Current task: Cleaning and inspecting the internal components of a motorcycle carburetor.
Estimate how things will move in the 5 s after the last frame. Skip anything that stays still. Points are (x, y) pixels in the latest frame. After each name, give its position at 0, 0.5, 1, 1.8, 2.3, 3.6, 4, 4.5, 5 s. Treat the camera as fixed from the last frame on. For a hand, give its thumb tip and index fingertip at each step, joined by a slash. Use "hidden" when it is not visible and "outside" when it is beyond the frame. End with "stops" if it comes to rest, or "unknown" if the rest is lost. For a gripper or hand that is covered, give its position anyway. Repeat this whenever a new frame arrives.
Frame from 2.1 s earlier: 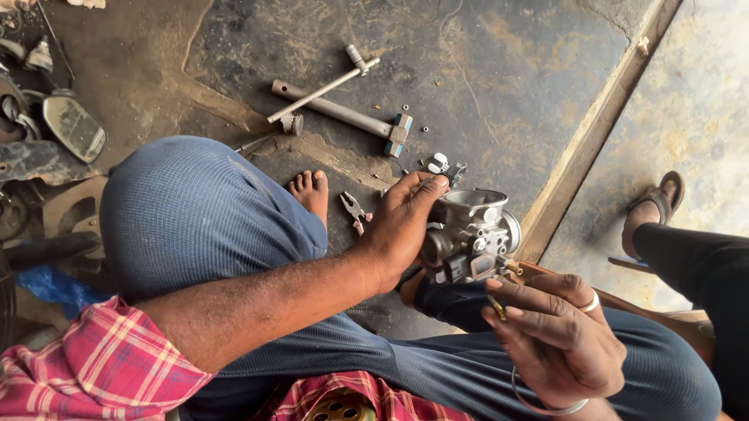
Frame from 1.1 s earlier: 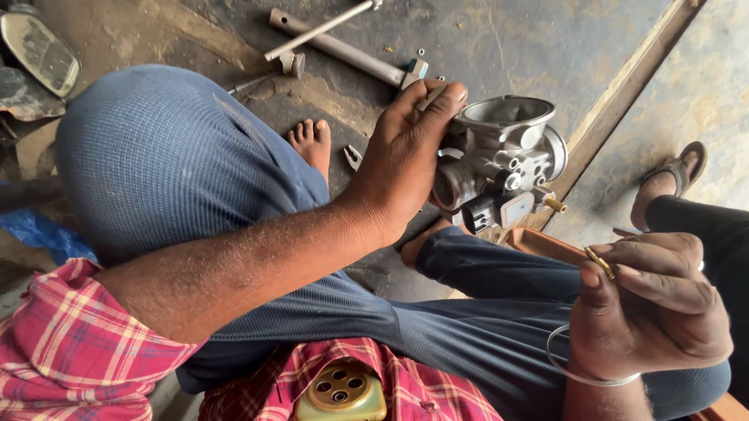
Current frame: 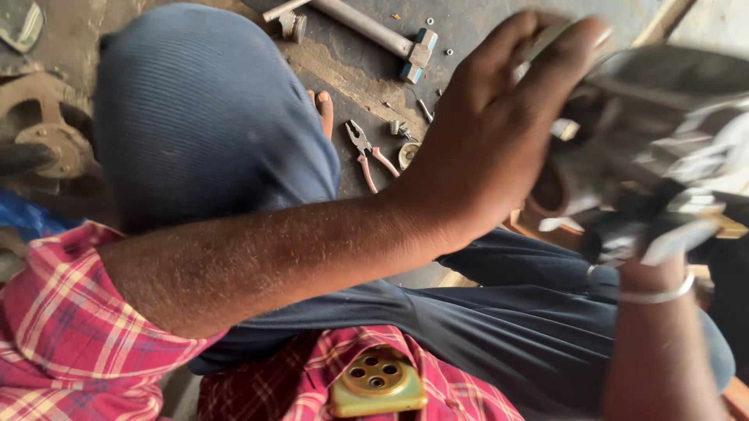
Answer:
small brass screw: hidden hidden hidden hidden hidden hidden (611, 157) (576, 166) (575, 163)
left hand: (593, 36)/(587, 49) (604, 110)/(587, 79) (635, 32)/(589, 34) outside (568, 116)/(546, 127) (555, 154)/(553, 155) (557, 149)/(558, 151) (556, 149)/(553, 153) (556, 141)/(553, 148)

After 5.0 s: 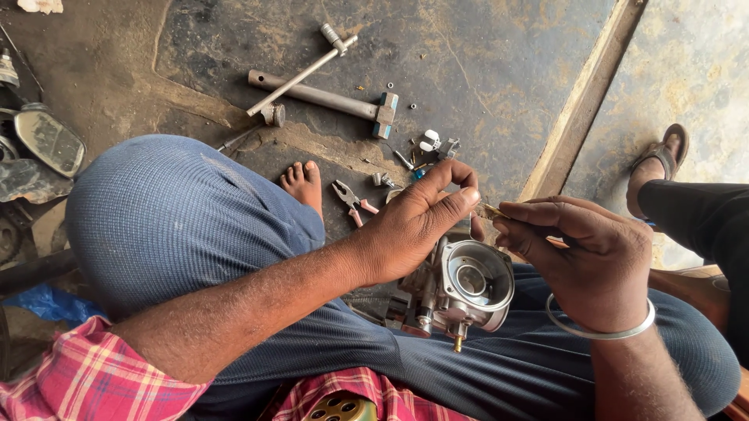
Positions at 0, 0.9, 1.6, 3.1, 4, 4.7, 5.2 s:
small brass screw: (494, 210) (488, 216) (547, 207) hidden hidden hidden hidden
left hand: (469, 195)/(478, 198) (475, 204)/(485, 207) (429, 153)/(451, 183) (403, 133)/(415, 145) (403, 130)/(416, 145) (391, 121)/(407, 137) (366, 71)/(388, 63)
right hand: (501, 230)/(509, 208) (485, 232)/(492, 211) (542, 209)/(555, 205) (481, 242)/(493, 221) (489, 234)/(499, 217) (583, 153)/(584, 171) (438, 224)/(439, 197)

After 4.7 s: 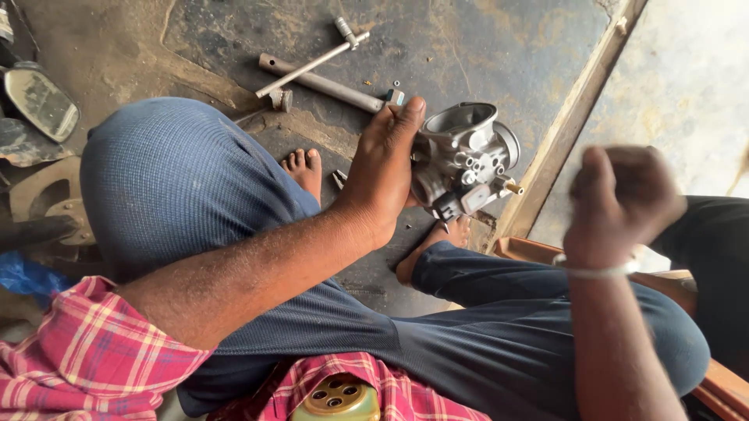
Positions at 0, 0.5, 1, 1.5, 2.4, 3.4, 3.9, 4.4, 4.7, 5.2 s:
blue-handled screwdriver: hidden hidden hidden (712, 244) (607, 260) (580, 264) (580, 264) (585, 256) (581, 260) (584, 262)
left hand: (416, 102)/(426, 122) (409, 43)/(417, 45) (385, 60)/(392, 56) (470, 150)/(480, 129) (473, 169)/(463, 163) (477, 178)/(469, 174) (482, 181)/(475, 184) stops
right hand: (592, 149)/(592, 166) (434, 221)/(436, 194) (535, 156)/(535, 132) (724, 256)/(695, 242) (555, 245)/(595, 225) (515, 254)/(540, 223) (491, 256)/(521, 243) (501, 248)/(528, 227) (507, 257)/(505, 235) (513, 254)/(511, 236)

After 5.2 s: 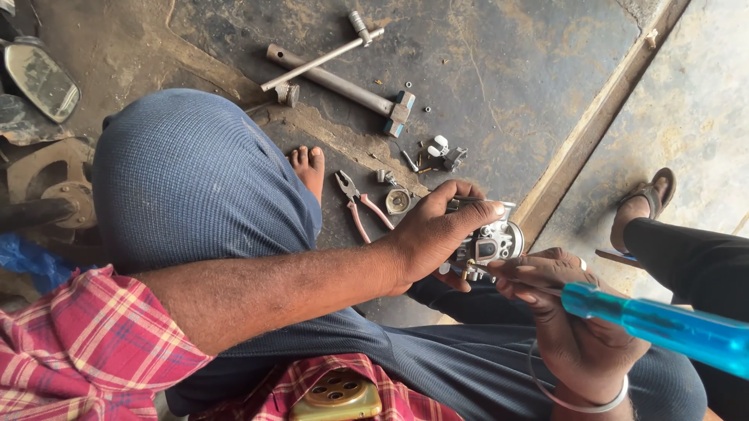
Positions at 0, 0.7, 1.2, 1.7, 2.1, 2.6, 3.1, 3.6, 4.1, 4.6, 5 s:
blue-handled screwdriver: (591, 302) (584, 297) (585, 291) (581, 291) (581, 304) (576, 301) (579, 286) (584, 286) (588, 293) (588, 300) (590, 299)
right hand: (521, 286)/(520, 268) (509, 281)/(526, 265) (511, 278)/(516, 268) (515, 280)/(519, 275) (523, 290)/(526, 270) (512, 287)/(516, 267) (507, 277)/(515, 267) (521, 278)/(519, 267) (522, 282)/(524, 271) stops

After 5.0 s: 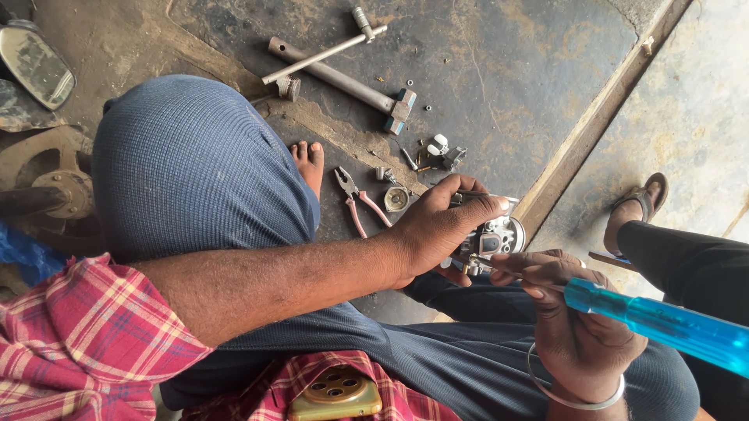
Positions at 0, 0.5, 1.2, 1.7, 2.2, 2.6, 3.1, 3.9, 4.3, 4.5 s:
blue-handled screwdriver: (594, 299) (598, 279) (583, 307) (598, 302) (602, 308) (608, 316) (605, 315) (599, 315) (598, 304) (589, 305)
right hand: (530, 281)/(527, 267) (518, 283)/(531, 262) (513, 279)/(536, 263) (528, 279)/(531, 279) (601, 334)/(637, 263) (608, 345)/(632, 310) (610, 337)/(630, 301) (591, 337)/(621, 301) (628, 330)/(646, 272) (677, 350)/(649, 301)

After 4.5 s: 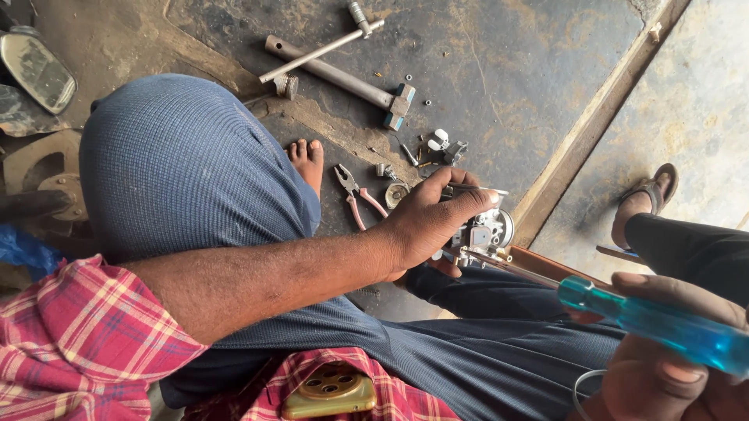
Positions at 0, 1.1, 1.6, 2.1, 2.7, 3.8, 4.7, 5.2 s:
blue-handled screwdriver: (589, 298) (574, 316) (582, 266) (559, 259) (554, 234) (556, 238) (539, 244) (516, 244)
left hand: (493, 199)/(479, 194) (487, 201)/(471, 198) (480, 180)/(464, 172) (468, 147)/(451, 120) (462, 116)/(441, 84) (462, 126)/(440, 92) (458, 128)/(425, 111) (458, 125)/(426, 107)
right hand: (679, 342)/(651, 293) (677, 385)/(694, 360) (662, 338)/(685, 314) (691, 304)/(685, 271) (620, 291)/(628, 267) (623, 286)/(646, 256) (556, 272)/(580, 241) (533, 268)/(537, 245)

